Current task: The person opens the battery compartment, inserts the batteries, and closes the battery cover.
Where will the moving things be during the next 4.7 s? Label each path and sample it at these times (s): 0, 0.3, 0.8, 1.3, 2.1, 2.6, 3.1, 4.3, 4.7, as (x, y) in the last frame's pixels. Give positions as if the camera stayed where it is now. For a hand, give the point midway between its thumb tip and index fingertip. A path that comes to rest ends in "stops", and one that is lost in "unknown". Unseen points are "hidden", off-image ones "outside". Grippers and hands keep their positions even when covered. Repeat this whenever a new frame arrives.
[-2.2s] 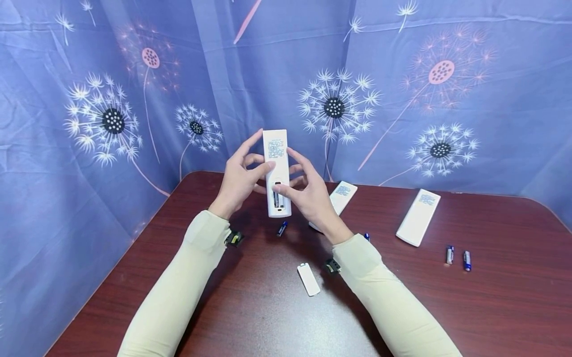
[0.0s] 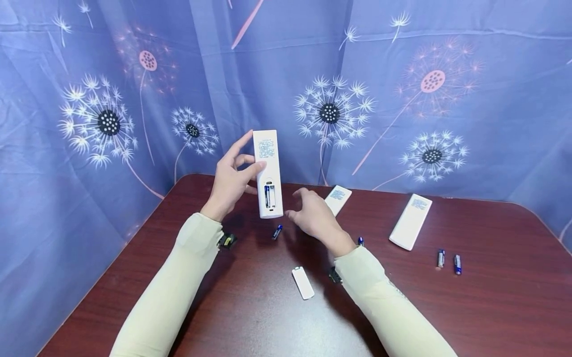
blue and silver battery: (277, 232) (277, 232) (278, 232) (280, 233) (282, 235) (289, 217) (297, 193) (277, 195) (279, 198)
right hand: (293, 204) (284, 223) (281, 234) (283, 236) (289, 236) (292, 219) (297, 194) (282, 204) (281, 206)

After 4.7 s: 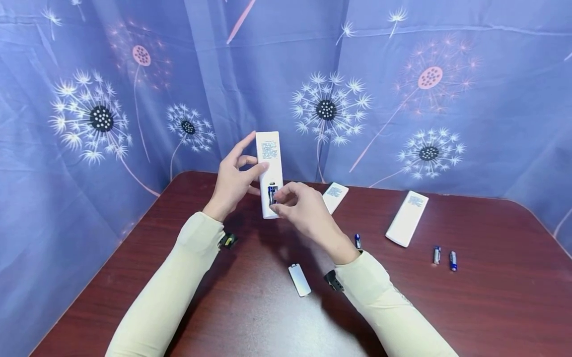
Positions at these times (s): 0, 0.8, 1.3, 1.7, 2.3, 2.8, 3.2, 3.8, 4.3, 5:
right hand: (277, 204) (279, 186) (282, 183) (283, 183) (284, 183) (299, 195) (304, 223) (303, 265) (299, 276) (299, 265)

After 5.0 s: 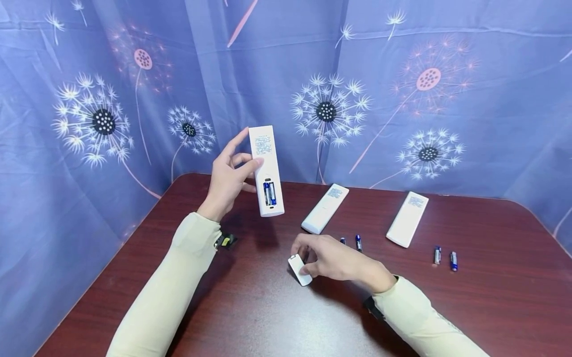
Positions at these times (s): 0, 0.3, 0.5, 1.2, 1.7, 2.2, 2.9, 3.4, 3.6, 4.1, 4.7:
white battery cover: (299, 270) (299, 249) (302, 236) (309, 207) (303, 199) (284, 197) (278, 198) stops
right hand: (300, 265) (301, 244) (303, 232) (312, 203) (306, 195) (288, 190) (282, 192) (287, 175) (285, 170) stops

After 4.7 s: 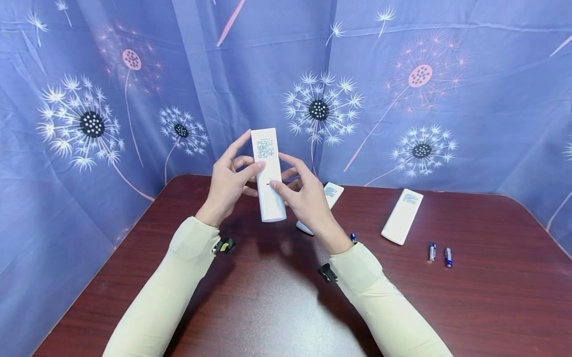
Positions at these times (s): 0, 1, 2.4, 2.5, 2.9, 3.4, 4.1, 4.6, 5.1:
white remote control: (268, 175) (265, 179) (252, 199) (252, 200) (249, 204) (247, 207) stops
white battery cover: (272, 199) (265, 201) (249, 216) (249, 217) (248, 220) stops
left hand: (260, 147) (258, 153) (249, 179) (248, 180) (246, 186) (246, 190) (245, 191) (244, 191) (246, 179)
right hand: (278, 169) (273, 176) (259, 194) (258, 196) (255, 203) (254, 206) (254, 209) (255, 208) (260, 196)

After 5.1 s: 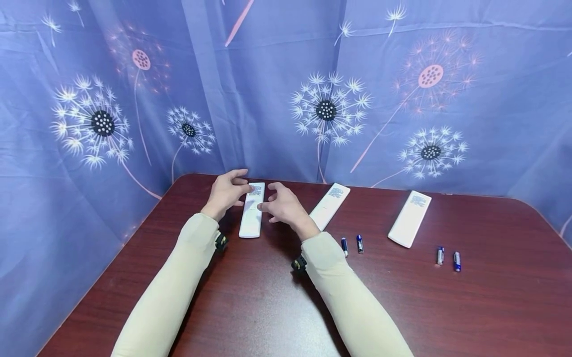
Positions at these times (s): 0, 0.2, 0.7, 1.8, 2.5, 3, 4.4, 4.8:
left hand: (253, 179) (256, 175) (270, 169) (307, 173) (320, 185) (322, 191) (327, 187) (328, 183)
right hand: (266, 197) (270, 191) (284, 183) (329, 179) (347, 190) (345, 196) (340, 202) (341, 201)

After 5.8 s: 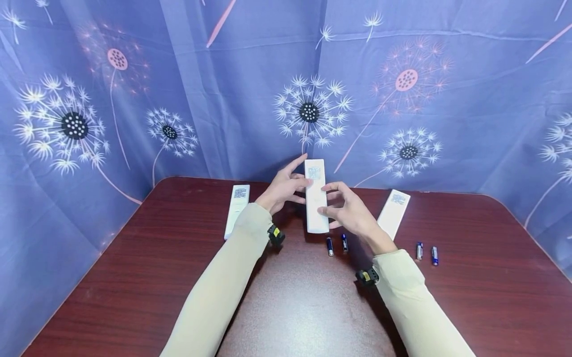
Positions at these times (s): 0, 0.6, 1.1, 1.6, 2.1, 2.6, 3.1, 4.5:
white battery cover: (317, 215) (320, 213) (321, 213) (320, 211) (318, 208) (318, 207) (320, 204) (345, 206)
right hand: (324, 200) (324, 201) (323, 205) (323, 205) (322, 202) (323, 200) (325, 197) (348, 199)

